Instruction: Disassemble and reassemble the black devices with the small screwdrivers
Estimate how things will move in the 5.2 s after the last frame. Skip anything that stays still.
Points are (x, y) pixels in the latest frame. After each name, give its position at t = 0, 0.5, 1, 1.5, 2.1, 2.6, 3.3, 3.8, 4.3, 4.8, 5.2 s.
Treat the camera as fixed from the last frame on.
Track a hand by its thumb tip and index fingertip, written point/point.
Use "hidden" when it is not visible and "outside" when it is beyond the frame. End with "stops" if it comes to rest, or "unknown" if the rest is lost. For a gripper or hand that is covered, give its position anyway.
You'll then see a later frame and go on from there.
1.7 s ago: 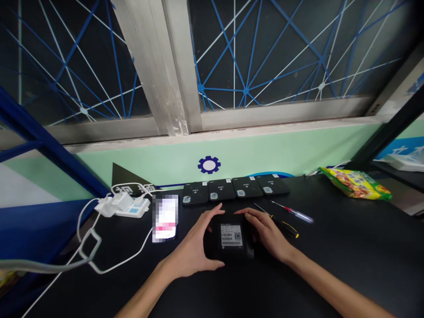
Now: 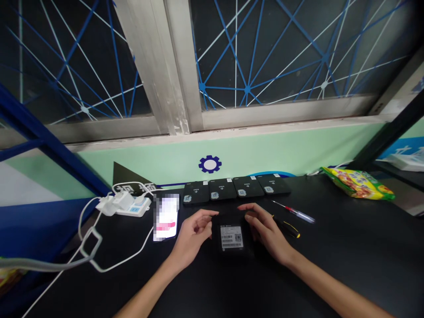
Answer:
black set-top box with label: (231, 237) (231, 237) (231, 237) (229, 237) (228, 233) (230, 242) (223, 232) (232, 236) (226, 232) (223, 237) (228, 243)
left hand: (215, 222)/(218, 216) (216, 222)/(219, 216) (230, 265)/(232, 215) (227, 264)/(224, 211) (230, 263)/(212, 206) (236, 278)/(223, 212) (232, 258)/(216, 205) (223, 227)/(223, 219) (218, 223)/(219, 214) (221, 241)/(228, 225) (223, 275)/(228, 214)
right hand: (245, 214)/(240, 211) (246, 217)/(238, 218) (245, 220)/(237, 216) (246, 220)/(236, 213) (243, 275)/(230, 209) (243, 283)/(229, 214) (235, 256)/(225, 220) (247, 213)/(236, 213) (240, 224)/(232, 216) (241, 242)/(230, 233) (252, 251)/(229, 219)

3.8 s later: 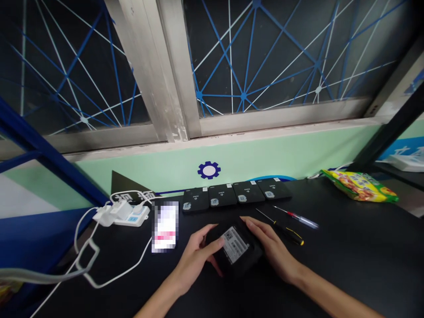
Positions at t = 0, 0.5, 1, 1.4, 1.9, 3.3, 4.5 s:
black set-top box with label: (234, 246) (227, 242) (225, 247) (230, 254) stops
left hand: (225, 237)/(224, 228) (219, 232)/(220, 223) (223, 252)/(230, 234) (226, 290)/(229, 223) (224, 281)/(226, 222) (210, 224)/(219, 227) (212, 224)/(220, 229)
right hand: (249, 222)/(237, 221) (241, 233)/(234, 225) (243, 253)/(232, 243) (255, 261)/(231, 228) (243, 236)/(232, 223) (241, 233)/(235, 226) (242, 235)/(237, 227)

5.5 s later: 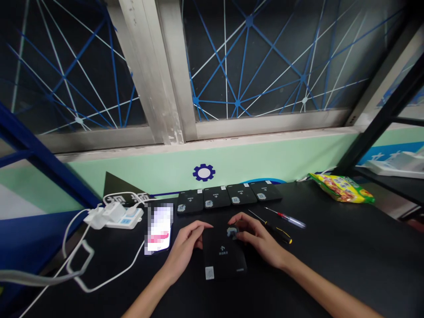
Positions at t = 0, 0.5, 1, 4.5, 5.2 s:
black set-top box with label: (223, 252) (224, 252) (224, 251) (225, 239) (225, 253)
left hand: (207, 225)/(213, 230) (206, 225)/(214, 229) (226, 287)/(224, 228) (252, 299)/(254, 253) (225, 281)/(223, 220)
right hand: (236, 235)/(232, 228) (241, 225)/(233, 227) (241, 225)/(233, 227) (238, 229)/(231, 227) (232, 236)/(227, 228)

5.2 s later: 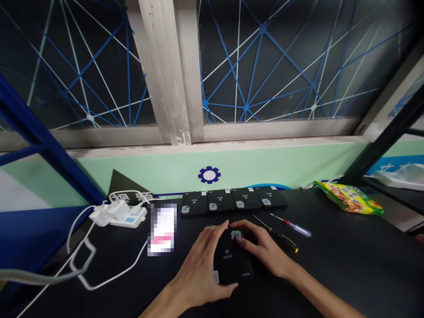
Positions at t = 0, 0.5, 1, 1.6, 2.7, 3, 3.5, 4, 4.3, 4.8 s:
black set-top box with label: (229, 256) (230, 246) (228, 255) (227, 257) (229, 264) stops
black and yellow screwdriver: (280, 236) (280, 236) (272, 229) (271, 213) (244, 226) (239, 228) (241, 228) (242, 227) (245, 226) (240, 229)
left hand: (229, 285)/(228, 223) (223, 250)/(218, 219) (221, 286)/(224, 222) (230, 275)/(227, 228) (232, 282)/(236, 246) (230, 265)/(232, 243) (229, 265)/(232, 243) (228, 257)/(232, 243) (225, 251)/(232, 242) (225, 252)/(231, 242)
right hand: (237, 240)/(232, 231) (241, 249)/(232, 240) (266, 223)/(262, 216) (271, 197)/(266, 198) (242, 209)/(241, 234) (239, 212)/(240, 220) (241, 207)/(241, 230) (244, 210)/(243, 224) (247, 205)/(240, 223) (242, 211)/(238, 225)

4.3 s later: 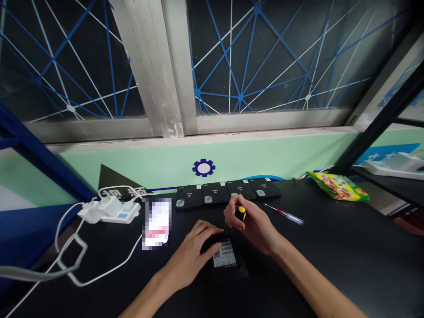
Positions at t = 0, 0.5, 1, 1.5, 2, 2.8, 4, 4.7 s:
right hand: (241, 197)/(234, 215) (236, 203)/(232, 216) (238, 212)/(236, 217) (243, 197)/(233, 214) (240, 199)/(231, 217) (241, 205)/(233, 218) (240, 199)/(227, 211) (242, 198)/(230, 214)

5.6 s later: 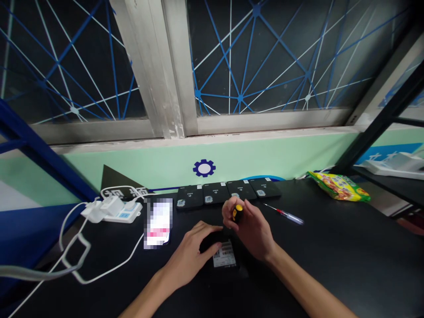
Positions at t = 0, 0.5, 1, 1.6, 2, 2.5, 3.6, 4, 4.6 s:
black set-top box with label: (224, 256) (225, 260) (225, 260) (225, 260) (225, 260) (225, 260) (225, 260) (225, 260) (224, 265)
black and yellow screwdriver: (235, 216) (237, 220) (239, 216) (243, 218) (242, 216) (243, 217) (242, 217) (244, 216) (248, 221)
left hand: (220, 244)/(225, 231) (220, 246)/(227, 236) (220, 246)/(227, 236) (220, 239)/(221, 243) (211, 229)/(215, 229) (202, 222)/(207, 221) (191, 245)/(209, 217) (197, 225)/(206, 219) (228, 275)/(226, 230)
right hand: (241, 200)/(234, 214) (241, 200)/(229, 222) (243, 199)/(238, 225) (250, 197)/(254, 221) (247, 197)/(250, 219) stops

